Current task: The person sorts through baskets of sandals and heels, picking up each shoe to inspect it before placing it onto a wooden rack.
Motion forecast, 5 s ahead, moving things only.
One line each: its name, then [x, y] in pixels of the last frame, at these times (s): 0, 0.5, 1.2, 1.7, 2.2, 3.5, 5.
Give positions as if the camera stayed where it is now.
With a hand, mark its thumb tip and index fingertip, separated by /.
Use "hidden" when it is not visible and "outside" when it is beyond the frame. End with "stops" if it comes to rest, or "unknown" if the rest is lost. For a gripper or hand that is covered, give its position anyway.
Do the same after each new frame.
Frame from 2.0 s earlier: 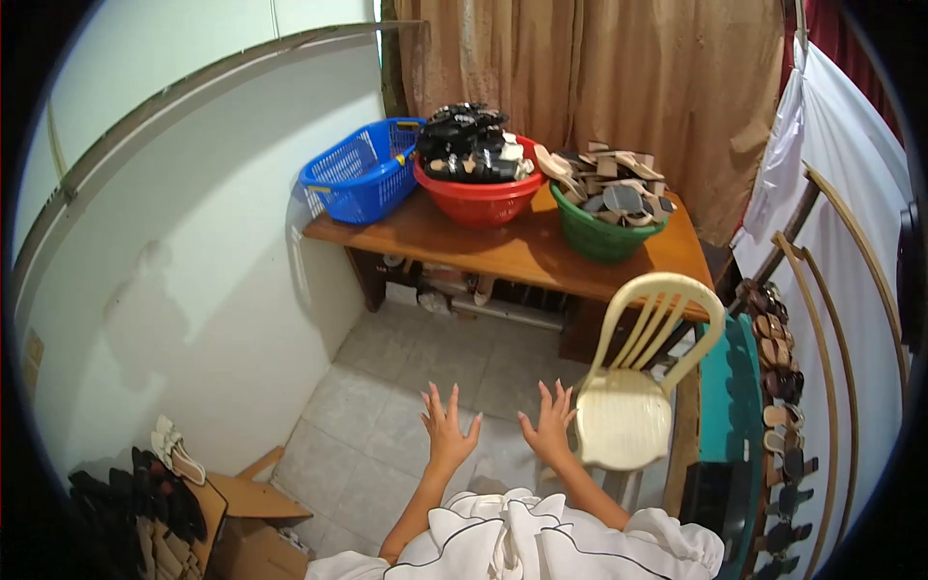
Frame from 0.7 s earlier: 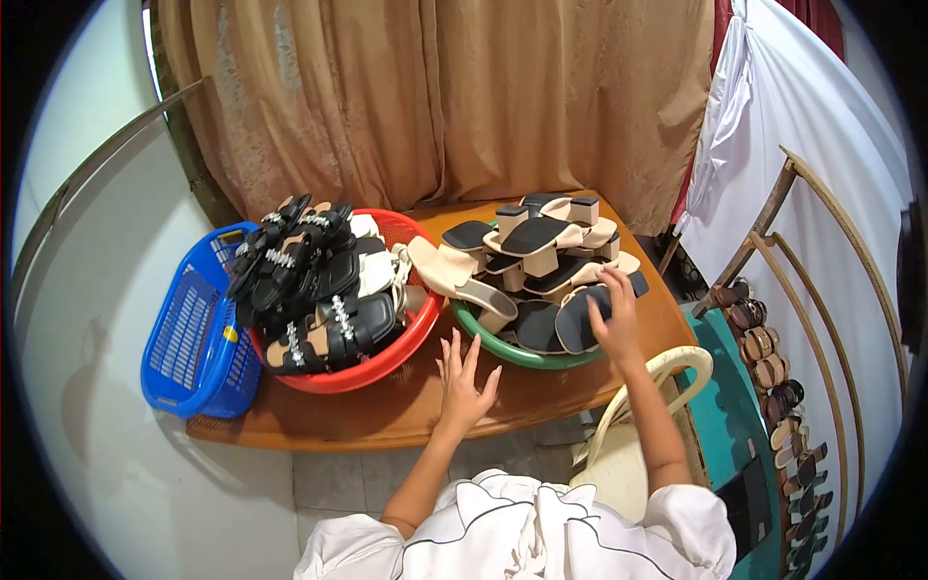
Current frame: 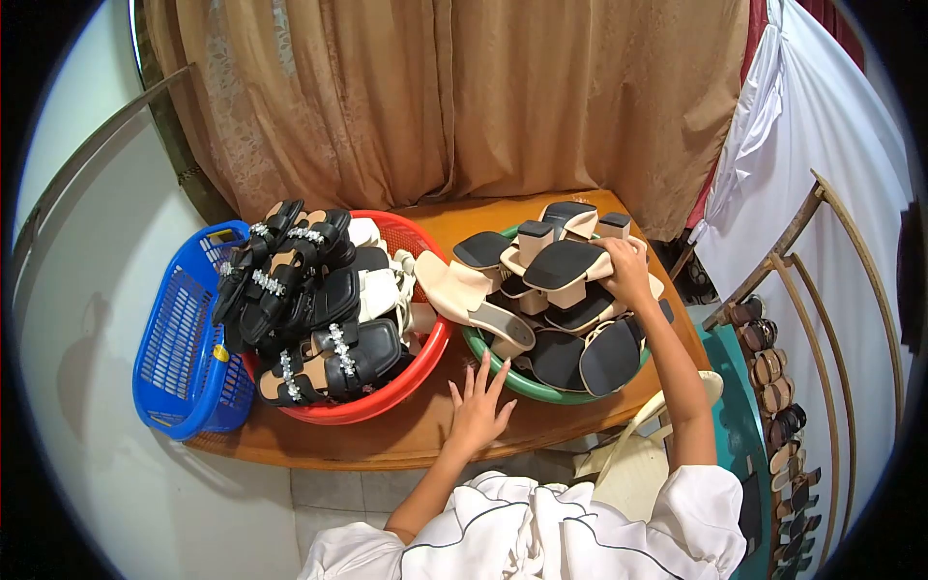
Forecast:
pair of beige block-heel sandals with black soles: [574, 262] [595, 285] [657, 327] [668, 348] [715, 365] [805, 261] [802, 258]
left hand: [513, 404]/[507, 362] [518, 403]/[506, 361] [573, 397]/[550, 347] [657, 415]/[651, 341] [701, 413]/[704, 357] [757, 346]/[751, 307] [696, 343]/[675, 295]
right hand: [600, 275]/[597, 244] [614, 295]/[615, 261] [663, 319]/[672, 304] [667, 339]/[678, 328] [732, 381]/[738, 364] [811, 266]/[815, 267] [691, 312]/[700, 291]

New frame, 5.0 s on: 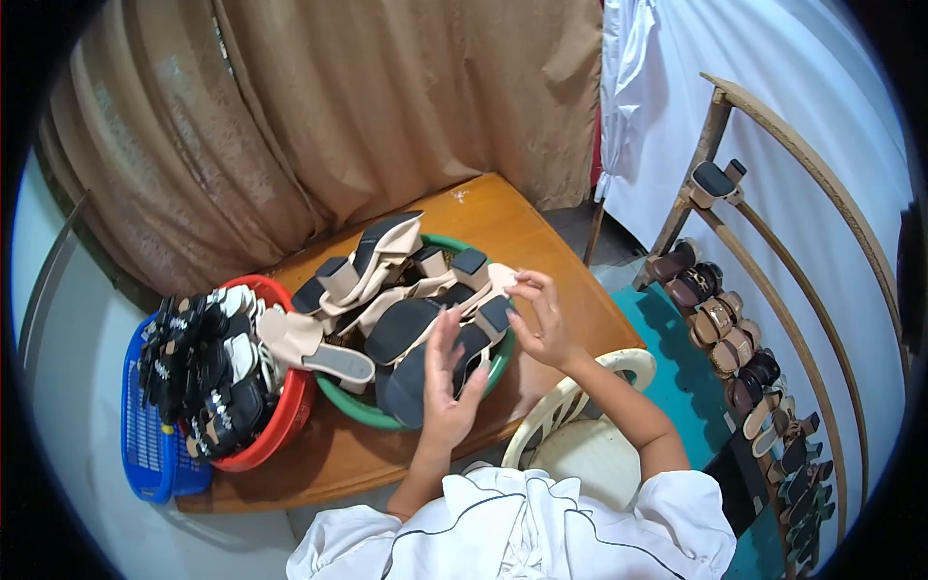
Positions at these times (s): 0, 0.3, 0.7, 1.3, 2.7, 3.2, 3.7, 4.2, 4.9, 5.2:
cream strappy heeled sandal: [458, 360] [458, 360] [451, 361] [438, 349] [446, 317] [489, 381] [549, 454] [706, 549] hidden hidden
left hand: [484, 366]/[441, 312] [395, 373]/[365, 337] [406, 389]/[388, 359] [381, 368]/[374, 340] [392, 315]/[385, 319] [418, 370]/[415, 369] [520, 433]/[509, 425] [717, 529]/[725, 515] [776, 576]/[792, 557] [778, 572]/[796, 551]
right hand: [514, 313]/[513, 287] [501, 358]/[505, 332] [466, 396]/[470, 366] [443, 371]/[459, 352] [517, 370]/[516, 356] [541, 420]/[572, 389] [558, 488]/[601, 459] [662, 578]/[688, 562] unknown

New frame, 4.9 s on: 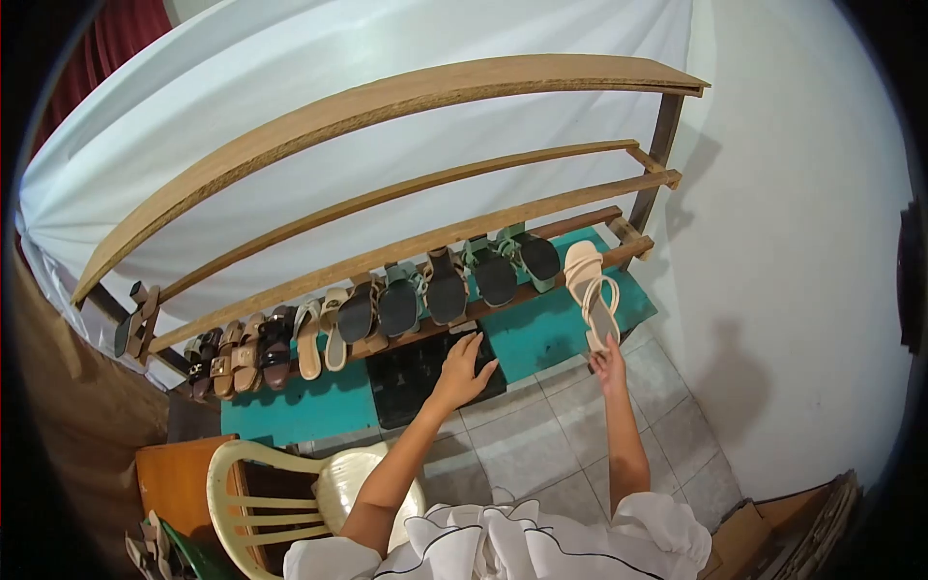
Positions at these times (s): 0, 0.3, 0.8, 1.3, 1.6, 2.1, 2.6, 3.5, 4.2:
cream strappy heeled sandal: [592, 294] [580, 242] [563, 241] [560, 255] stops
left hand: [495, 365]/[480, 335] [503, 350]/[487, 317] unknown
right hand: [609, 336]/[601, 339] [592, 260]/[590, 272] [574, 250]/[578, 267] [519, 347]/[526, 345] [387, 431]/[395, 400] [277, 570]/[254, 534] outside [168, 577]/[159, 557] [156, 572]/[148, 553]

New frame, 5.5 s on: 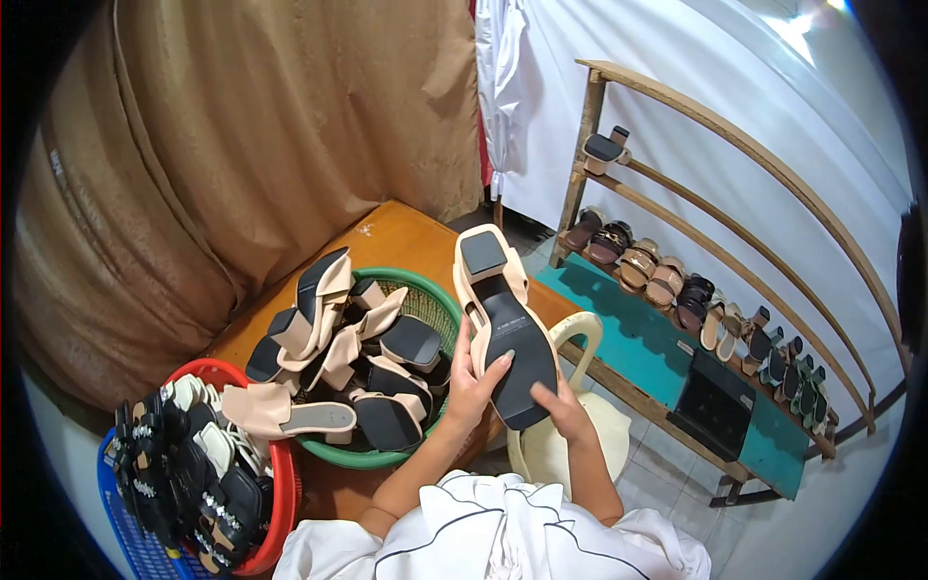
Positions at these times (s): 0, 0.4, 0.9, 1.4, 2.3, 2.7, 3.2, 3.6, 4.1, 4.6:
pair of beige block-heel mules with black soles: [503, 326] [570, 309] [626, 248] [647, 163] [640, 167] stops
pair of beige wide-strap mules with black soles: [312, 307] [312, 307] [312, 307] [312, 307] [312, 307] [312, 307] [312, 307] [312, 307] [314, 307] [334, 303]
left hand: [507, 358]/[471, 316] [569, 336]/[539, 292] [613, 281]/[595, 248] [580, 259]/[551, 233] [541, 293]/[506, 258] [417, 360]/[370, 326] [301, 385]/[254, 359] [291, 365]/[281, 314] [303, 354]/[287, 314] [314, 365]/[293, 325]
right hand: [534, 381]/[537, 340] [581, 364]/[581, 339] [646, 282]/[637, 270] [650, 166]/[646, 165] [575, 235]/[575, 227] [450, 317]/[447, 300] [396, 396]/[391, 378] [400, 389]/[397, 373] [395, 382]/[390, 372] [387, 355]/[376, 344]

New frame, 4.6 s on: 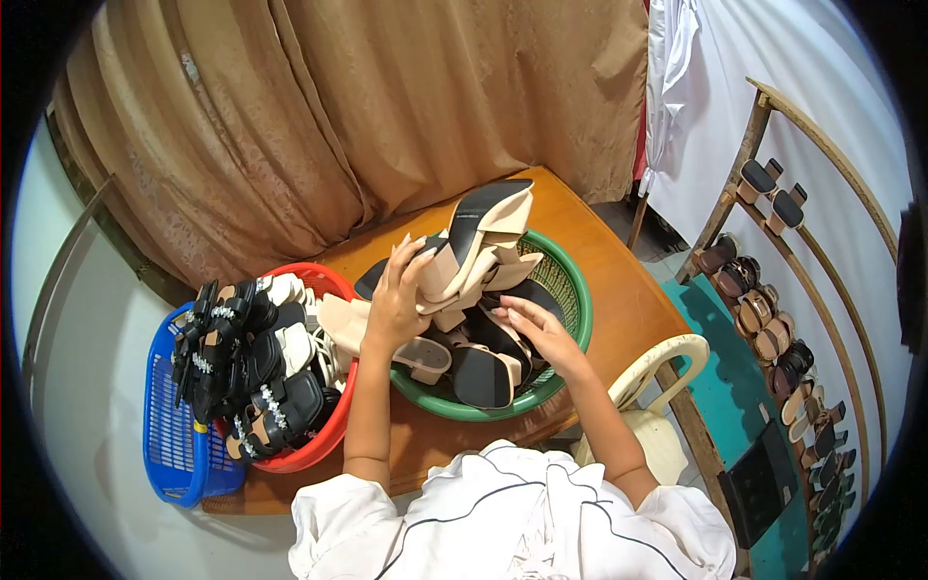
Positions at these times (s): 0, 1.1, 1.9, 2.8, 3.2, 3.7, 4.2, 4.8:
pair of beige wide-strap mules with black soles: [471, 246] [608, 299] [752, 321] [644, 379] [637, 413] [623, 430] [636, 418] [793, 316]
left hand: [435, 300]/[430, 254] [555, 400]/[584, 360] [722, 356]/[711, 289] [609, 361]/[625, 325] [582, 402]/[618, 358] [572, 419]/[609, 376] [609, 377]/[621, 319] [674, 336]/[679, 301]
right hand: [512, 313]/[502, 299] [608, 323]/[618, 330] [740, 334]/[748, 331] [725, 425]/[684, 395] [746, 390]/[691, 383] [665, 444]/[651, 390] [674, 434]/[666, 389] [817, 321]/[803, 314]

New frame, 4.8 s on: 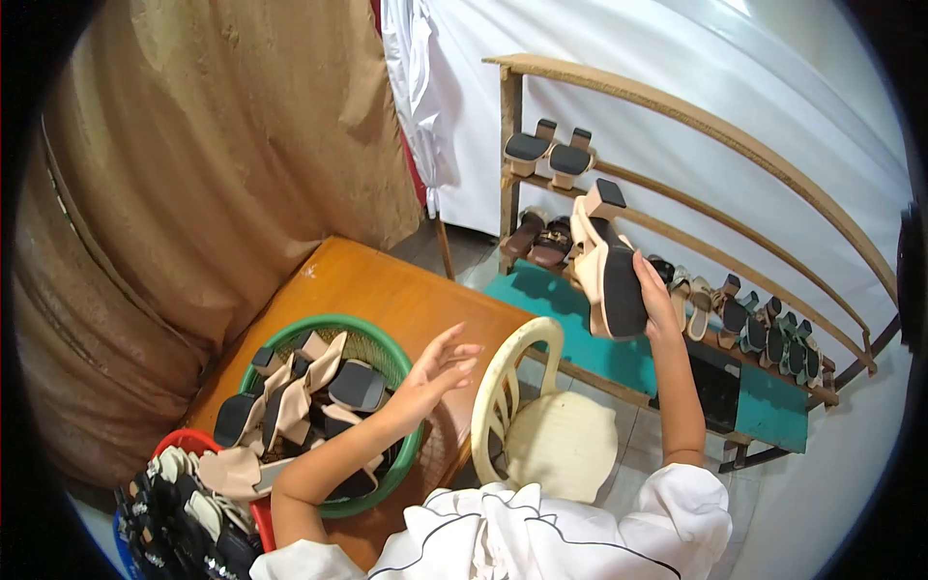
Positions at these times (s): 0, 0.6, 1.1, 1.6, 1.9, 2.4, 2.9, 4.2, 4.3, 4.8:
pair of beige wide-strap mules with black soles: [609, 261] [612, 172] stops
beige mule with grey insole: [249, 476] [249, 476] [249, 476] [249, 476] [249, 476] [249, 476] [249, 476] [242, 498] [232, 501] [224, 523]
left hand: [465, 367]/[461, 327] [451, 340]/[441, 309] [439, 345]/[428, 316] [423, 356]/[411, 327] [402, 372]/[388, 343] [322, 424]/[301, 401] [267, 485]/[248, 475] [250, 509]/[223, 532] [241, 514]/[215, 537] [227, 534]/[203, 548]
right hand: [637, 253]/[618, 253] [628, 159]/[620, 166] [633, 159]/[627, 165] [634, 166]/[644, 172] [560, 177]/[578, 151] [367, 336]/[356, 298] [345, 412]/[337, 383] [341, 421]/[330, 404] [341, 420]/[330, 404] [338, 411]/[327, 396]

